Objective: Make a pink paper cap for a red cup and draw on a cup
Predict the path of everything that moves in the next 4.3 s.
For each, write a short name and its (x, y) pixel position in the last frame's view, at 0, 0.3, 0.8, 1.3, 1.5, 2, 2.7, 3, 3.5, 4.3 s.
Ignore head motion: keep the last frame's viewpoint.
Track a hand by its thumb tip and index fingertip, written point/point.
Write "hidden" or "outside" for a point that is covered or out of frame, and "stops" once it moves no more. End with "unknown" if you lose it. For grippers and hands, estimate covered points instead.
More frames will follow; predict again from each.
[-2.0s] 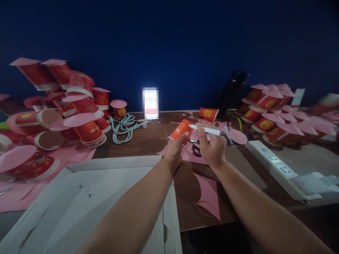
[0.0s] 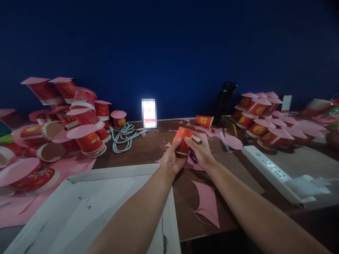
white marker pen: (195, 139) (197, 138) (197, 138) (204, 138) (204, 137) (203, 138) (202, 137) (202, 137) (202, 138) (200, 139)
right hand: (187, 138)/(187, 132) (188, 137)/(188, 132) (192, 133)/(190, 131) (199, 137)/(196, 130) (198, 137)/(195, 131) (197, 137)/(194, 131) (197, 137)/(193, 132) (197, 137)/(194, 132) (196, 137)/(192, 133) (195, 138)/(191, 135)

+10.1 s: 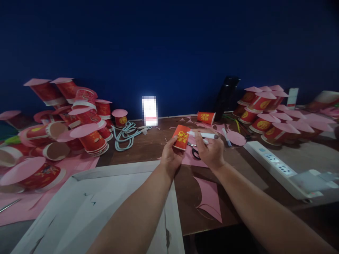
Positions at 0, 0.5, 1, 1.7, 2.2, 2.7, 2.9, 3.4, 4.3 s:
right hand: (197, 134)/(194, 132) (195, 135)/(192, 132) (194, 137)/(192, 133) (193, 138)/(189, 134) (191, 138)/(188, 134) (192, 138)/(189, 133) (192, 138)/(189, 133) (194, 136)/(191, 133) (197, 134)/(194, 129)

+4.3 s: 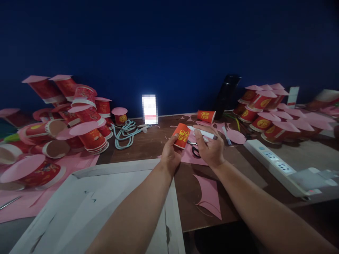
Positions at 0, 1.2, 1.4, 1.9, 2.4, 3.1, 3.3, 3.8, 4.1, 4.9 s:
right hand: (197, 132)/(194, 127) (195, 134)/(192, 131) (196, 133)/(192, 130) (197, 132)/(193, 129) (196, 132)/(192, 129) (196, 132)/(193, 129) (196, 132)/(193, 129) (196, 132)/(193, 129) (197, 132)/(193, 129) (202, 129)/(199, 123)

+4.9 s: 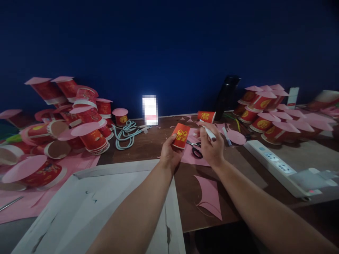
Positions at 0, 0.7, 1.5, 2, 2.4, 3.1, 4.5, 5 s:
red paper cup with gold print: (181, 135) (185, 136) (190, 128) (187, 129) (188, 126) (184, 125) stops
white marker pen: (209, 133) (196, 135) hidden hidden hidden (210, 128) (198, 137) (199, 137)
left hand: (177, 134)/(176, 133) (178, 132)/(181, 131) (198, 145)/(198, 141) (196, 143)/(198, 139) (191, 138)/(192, 137) (183, 135)/(182, 136) (187, 137)/(186, 138) (187, 137)/(187, 138)
right hand: (202, 130)/(200, 123) (186, 136)/(187, 129) (197, 129)/(189, 125) (195, 132)/(189, 124) (193, 134)/(191, 123) (204, 126)/(203, 121) (192, 137)/(188, 133) (193, 137)/(188, 134)

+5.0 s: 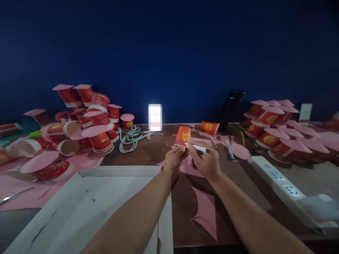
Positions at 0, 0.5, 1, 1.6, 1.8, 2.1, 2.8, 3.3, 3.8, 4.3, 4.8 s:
white marker pen: (198, 147) (197, 147) (198, 147) (198, 147) (198, 148) (198, 147) (199, 146) (199, 144) (201, 143) stops
right hand: (192, 147)/(188, 144) (192, 147)/(188, 144) (193, 146)/(189, 144) (192, 147)/(189, 144) (192, 147)/(189, 144) (192, 146)/(189, 145) (193, 144)/(190, 146) (193, 144)/(191, 143) (194, 144)/(193, 142) stops

